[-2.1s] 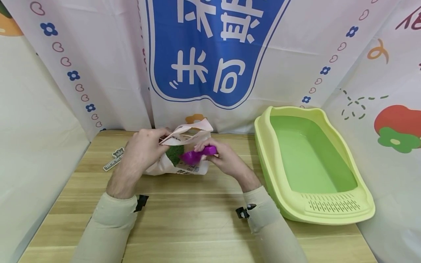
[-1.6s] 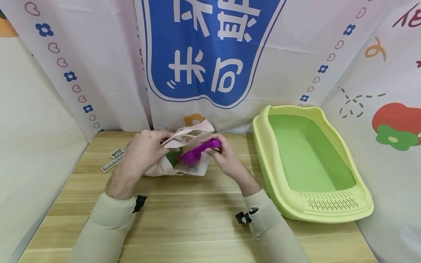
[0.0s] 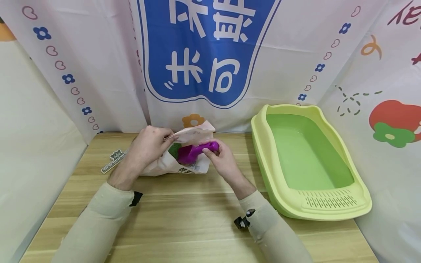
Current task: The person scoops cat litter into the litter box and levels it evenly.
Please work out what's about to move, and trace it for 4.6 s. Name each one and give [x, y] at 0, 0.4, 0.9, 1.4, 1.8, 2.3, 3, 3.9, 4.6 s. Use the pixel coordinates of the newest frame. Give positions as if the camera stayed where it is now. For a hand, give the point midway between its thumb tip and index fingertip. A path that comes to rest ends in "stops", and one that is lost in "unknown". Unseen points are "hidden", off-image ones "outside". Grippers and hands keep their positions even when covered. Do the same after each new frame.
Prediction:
purple plastic scoop: [195, 152] [192, 151] [192, 151] [188, 151] [187, 149] [190, 148] [187, 149] [200, 137] [207, 133]
left hand: [171, 139] [171, 137] [170, 137] [171, 137] [173, 136] [176, 134] [173, 134] [170, 131] [163, 125]
right hand: [197, 146] [191, 145] [191, 143] [188, 141] [191, 139] [194, 138] [197, 138] [215, 129] [226, 125]

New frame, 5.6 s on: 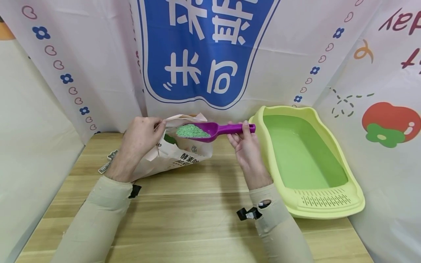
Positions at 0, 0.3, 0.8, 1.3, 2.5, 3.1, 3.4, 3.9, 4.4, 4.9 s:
purple plastic scoop: [217, 130] [221, 128] [229, 118] [245, 104] [294, 96] [309, 105] [310, 112] [307, 121] [303, 126] [301, 128]
right hand: [237, 122] [241, 120] [252, 110] [269, 99] [319, 94] [332, 106] [333, 112] [328, 120] [322, 123] [320, 123]

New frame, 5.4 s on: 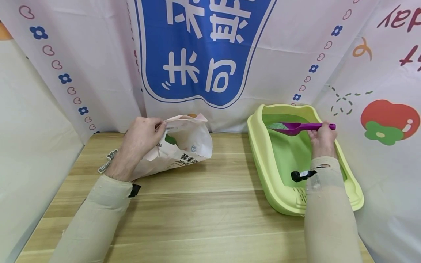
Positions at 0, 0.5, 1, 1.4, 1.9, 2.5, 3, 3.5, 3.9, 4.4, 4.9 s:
purple plastic scoop: [301, 128] [304, 128] [310, 127] [312, 127] [319, 126] [320, 124] [317, 121] [313, 113] [308, 106] [303, 98] [289, 95]
right hand: [320, 122] [324, 122] [328, 120] [331, 121] [336, 119] [336, 116] [333, 111] [328, 102] [326, 95] [324, 86] [309, 84]

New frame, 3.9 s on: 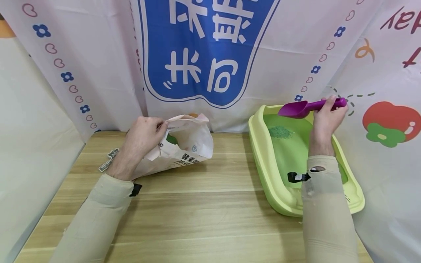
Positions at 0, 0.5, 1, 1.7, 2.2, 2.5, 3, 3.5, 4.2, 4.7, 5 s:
purple plastic scoop: [310, 107] [305, 99] [291, 96] [265, 99] [245, 108] [233, 114] [221, 122] [209, 130] [201, 138] [199, 141] [198, 143]
left hand: [162, 125] [162, 125] [162, 125] [162, 126] [162, 126] [161, 126] [161, 126] [162, 126] [163, 126] [167, 130] [168, 131]
right hand: [328, 96] [326, 87] [311, 85] [282, 86] [258, 92] [244, 97] [226, 106] [211, 116] [199, 127] [197, 133] [196, 135]

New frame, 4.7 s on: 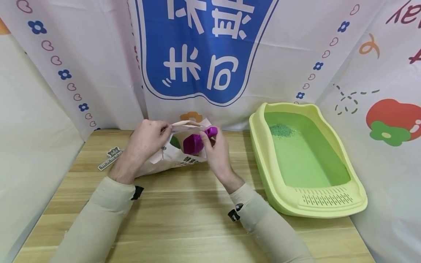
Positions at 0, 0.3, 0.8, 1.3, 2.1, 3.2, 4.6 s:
purple plastic scoop: [199, 140] [198, 142] [193, 142] [187, 143] [184, 147] [185, 147] [199, 137]
right hand: [197, 132] [195, 134] [192, 136] [186, 137] [185, 140] [193, 134] [212, 126]

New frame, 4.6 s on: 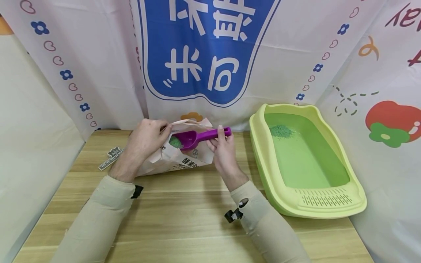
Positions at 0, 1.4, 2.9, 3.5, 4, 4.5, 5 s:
purple plastic scoop: [199, 137] [213, 130] [240, 112] [264, 103] [285, 101] [298, 104] [308, 111]
right hand: [213, 127] [232, 121] [265, 104] [290, 98] [312, 100] [325, 105] [334, 112]

